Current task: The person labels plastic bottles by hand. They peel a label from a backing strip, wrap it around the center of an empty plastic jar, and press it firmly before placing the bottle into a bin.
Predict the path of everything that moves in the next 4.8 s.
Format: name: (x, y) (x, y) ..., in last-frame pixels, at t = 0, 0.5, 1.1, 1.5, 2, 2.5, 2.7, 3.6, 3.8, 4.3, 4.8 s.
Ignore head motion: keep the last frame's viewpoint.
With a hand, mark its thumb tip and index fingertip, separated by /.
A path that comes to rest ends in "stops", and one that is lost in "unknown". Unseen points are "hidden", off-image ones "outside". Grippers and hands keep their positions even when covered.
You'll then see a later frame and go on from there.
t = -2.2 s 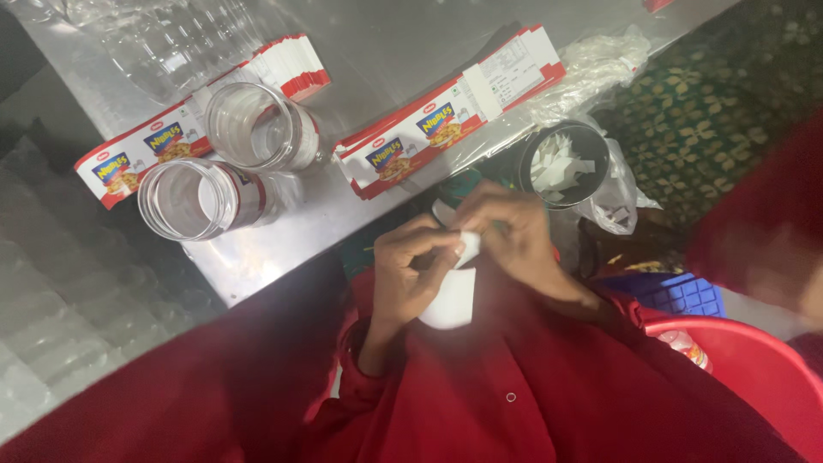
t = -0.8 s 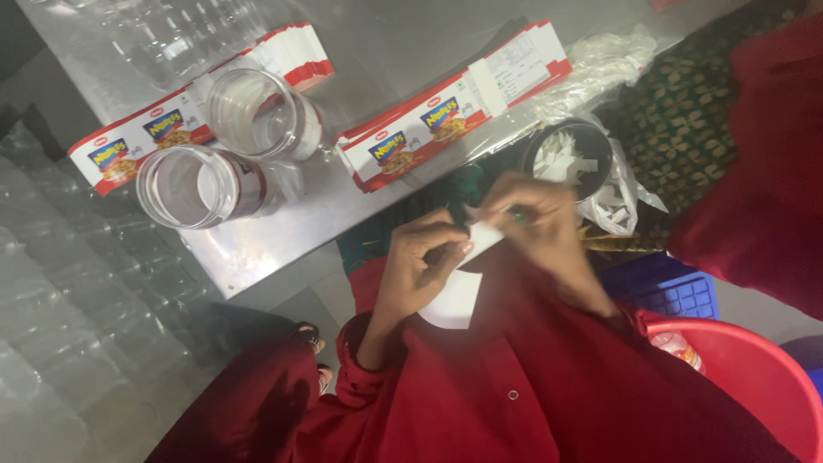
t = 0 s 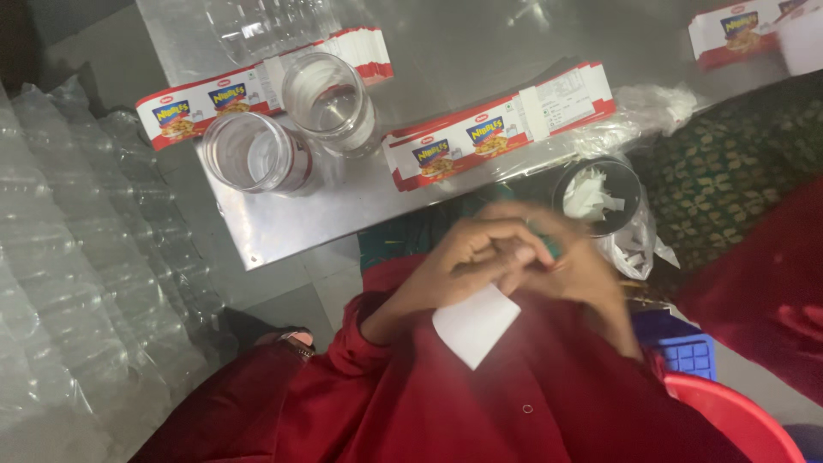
red and white Nibbles label: (478, 315) (614, 180) (680, 149) (652, 139) (631, 139) (616, 141) (619, 144) (609, 146) (611, 143) (592, 159) (577, 153)
stack of red and white labels: (264, 87) (264, 87) (264, 87) (288, 53) (257, 110) (267, 124) (267, 124) (255, 164) (240, 188) (243, 125) (259, 116)
left hand: (529, 254)/(543, 264) (89, 188)/(63, 165) (233, 60)/(135, 28) (276, 89)/(252, 40) (253, 137)/(229, 103) (249, 122)/(176, 82) (189, 29)/(97, 2) (276, 178)/(244, 132) (265, 195)/(216, 163) (270, 126)/(210, 109) (353, 189)/(263, 199)
right hand: (498, 263)/(503, 220) (622, 180)/(621, 187) (692, 162)/(677, 158) (664, 152)/(653, 149) (642, 149)/(635, 150) (631, 149)/(624, 155) (634, 155)/(625, 164) (626, 157)/(624, 166) (626, 153)/(623, 160) (607, 169)/(606, 175) (593, 165)/(592, 171)

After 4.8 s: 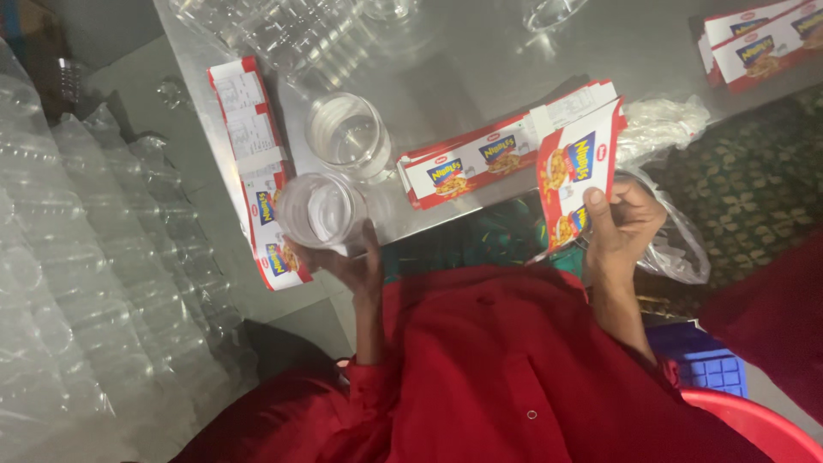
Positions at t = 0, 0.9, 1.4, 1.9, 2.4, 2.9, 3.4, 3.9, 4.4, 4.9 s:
red and white Nibbles label: (576, 180) (583, 207) (589, 202) (592, 208) (618, 202) (507, 320) (485, 313) (455, 269) (482, 201) (501, 229)
clear plastic jar: hidden hidden outside outside (478, 291) (456, 297) (457, 312) (466, 284) (488, 201) (492, 228)
left hand: (365, 221)/(282, 233) (535, 112)/(527, 85) outside outside (456, 245)/(450, 265) (431, 339)/(448, 278) (428, 339)/(440, 296) (413, 283)/(417, 234) (446, 236)/(445, 196) (478, 242)/(475, 204)
right hand: (593, 191)/(593, 197) (610, 208)/(606, 210) (617, 202)/(616, 201) (616, 207)/(614, 209) (645, 207)/(653, 203) (522, 304)/(511, 290) (492, 294)/(487, 281) (484, 301)/(480, 224) (493, 278)/(510, 245) (531, 214)/(533, 201)

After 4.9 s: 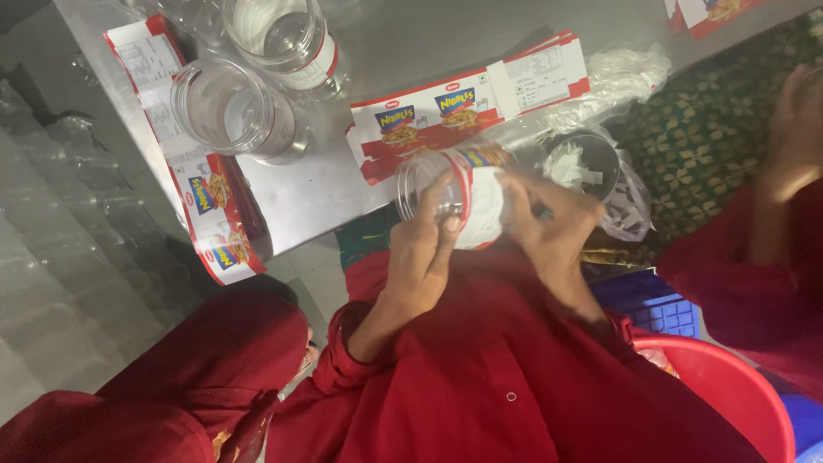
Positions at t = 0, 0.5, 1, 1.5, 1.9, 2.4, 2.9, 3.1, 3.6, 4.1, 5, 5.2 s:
red and white Nibbles label: (478, 195) (390, 25) (397, 31) stops
clear plastic jar: (469, 195) (392, 1) outside stops
red and white Nibbles label: hidden (496, 180) (402, 205) (491, 226) (492, 224) (500, 228) (504, 231) (423, 185) (477, 258) (471, 267) (467, 284) (476, 316)
left hand: (455, 212)/(449, 170) (414, 53)/(403, 2) (362, 177)/(398, 163) (486, 231)/(484, 217) (478, 225)/(477, 221) (490, 231)/(483, 230) (487, 242)/(480, 244) (376, 204)/(363, 198) (472, 247)/(464, 241) (484, 235)/(489, 225) (493, 228)/(507, 229) (541, 224)/(562, 230)
right hand: (511, 178)/(512, 163) (549, 168)/(550, 158) (481, 257)/(474, 237) (511, 203)/(521, 186) (485, 226)/(495, 202) (562, 194)/(564, 203) (661, 167)/(638, 174) (497, 246)/(504, 220) (510, 213)/(524, 196) (474, 229)/(479, 211) (552, 206)/(565, 161) (487, 250)/(489, 229)

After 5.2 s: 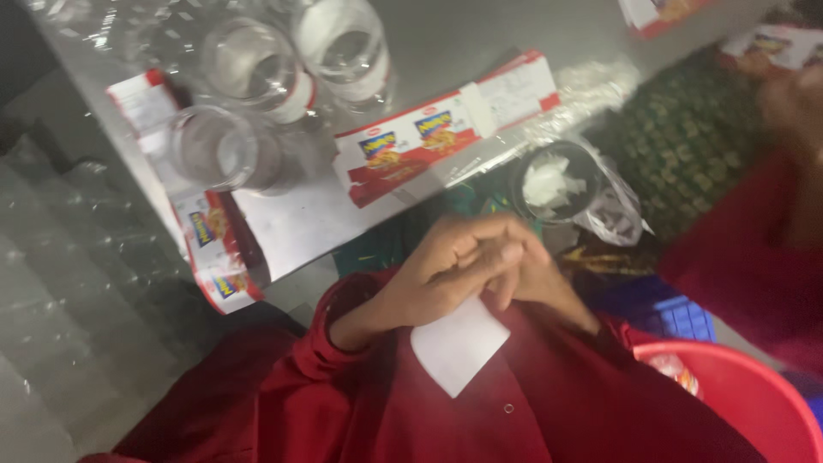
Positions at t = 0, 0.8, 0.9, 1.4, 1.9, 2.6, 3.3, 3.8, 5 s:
red and white Nibbles label: (460, 334) (532, 183) (550, 176) (523, 192) (512, 292) (475, 297) (431, 187) (456, 203) (456, 216)
clear plastic jar: hidden outside outside (447, 287) (455, 300) (451, 304) (441, 190) (463, 204) (444, 216)
left hand: (498, 240)/(522, 243) (197, 40)/outside (157, 41)/outside (452, 312)/(419, 226) (430, 293)/(418, 276) (420, 322)/(421, 288) (401, 233)/(401, 201) (423, 249)/(421, 215) (446, 246)/(421, 209)
right hand: (471, 269)/(471, 249) (556, 175)/(552, 175) (567, 169)/(562, 170) (552, 186)/(558, 177) (524, 271)/(513, 253) (486, 274)/(479, 262) (465, 265)/(480, 238) (481, 241)/(483, 229) (474, 205)/(479, 195)

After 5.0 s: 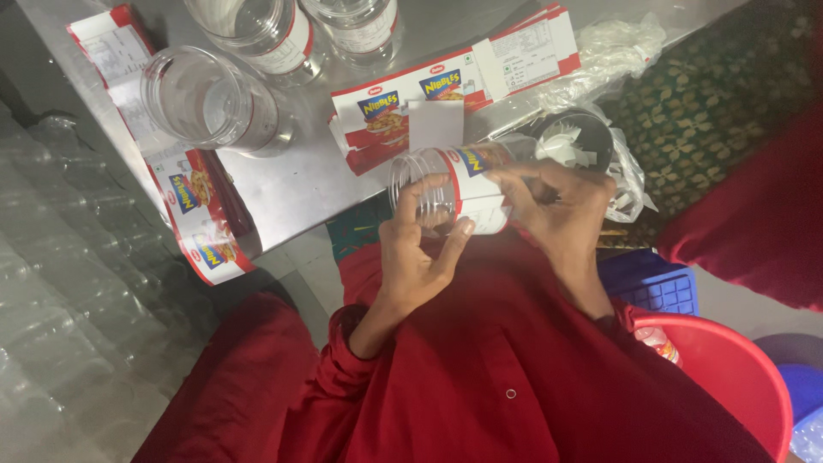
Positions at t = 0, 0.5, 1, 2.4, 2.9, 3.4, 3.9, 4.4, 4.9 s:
red and white Nibbles label: (478, 188) (457, 179) (301, 171) (297, 150) stops
clear plastic jar: (465, 188) (450, 182) (275, 174) (264, 151) stops
red and white Nibbles label: hidden hidden (488, 172) (476, 229) (478, 240) (481, 236) (481, 254) (356, 216) (466, 254)
left hand: (465, 221)/(440, 177) (462, 223)/(428, 182) (320, 186)/(296, 169) (461, 234)/(453, 234) (471, 246)/(465, 247) (474, 244)/(470, 243) (484, 243)/(483, 240) (286, 202)/(281, 198) (473, 243)/(462, 240)
right hand: (499, 177)/(505, 166) (468, 209)/(485, 196) (555, 136)/(569, 133) (495, 210)/(500, 198) (580, 164)/(570, 184) (551, 183)/(554, 191) (516, 224)/(506, 224) (460, 257)/(464, 225) (490, 224)/(508, 210)

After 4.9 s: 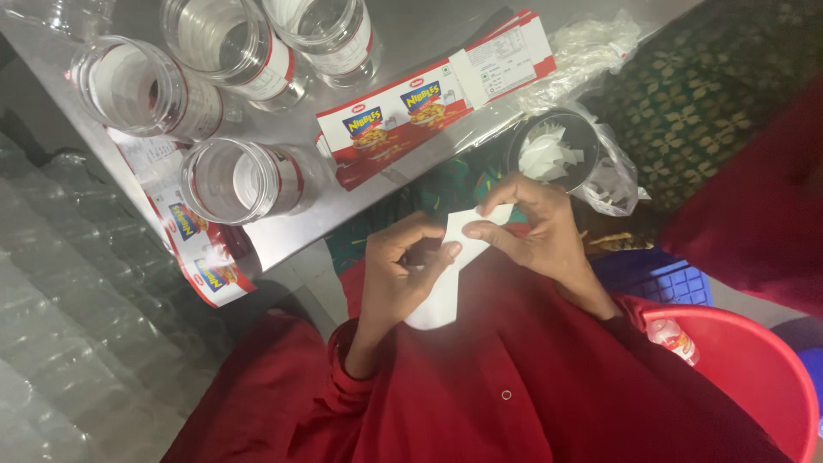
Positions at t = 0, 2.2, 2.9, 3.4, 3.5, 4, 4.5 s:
red and white Nibbles label: (450, 261) (595, 171) (517, 278) (465, 295) (459, 296) (424, 233) (412, 185)
clear plastic jar: hidden outside (439, 295) (435, 303) (435, 304) (439, 240) (422, 182)
left hand: (456, 250)/(445, 247) outside (420, 278)/(414, 266) (402, 346)/(417, 278) (401, 337)/(417, 280) (377, 263)/(356, 197) (375, 233)/(366, 188)
right hand: (471, 229)/(487, 214) (618, 155)/(603, 150) (524, 247)/(521, 229) (474, 276)/(464, 262) (471, 275)/(463, 262) (472, 277)/(449, 241) (489, 196)/(510, 145)

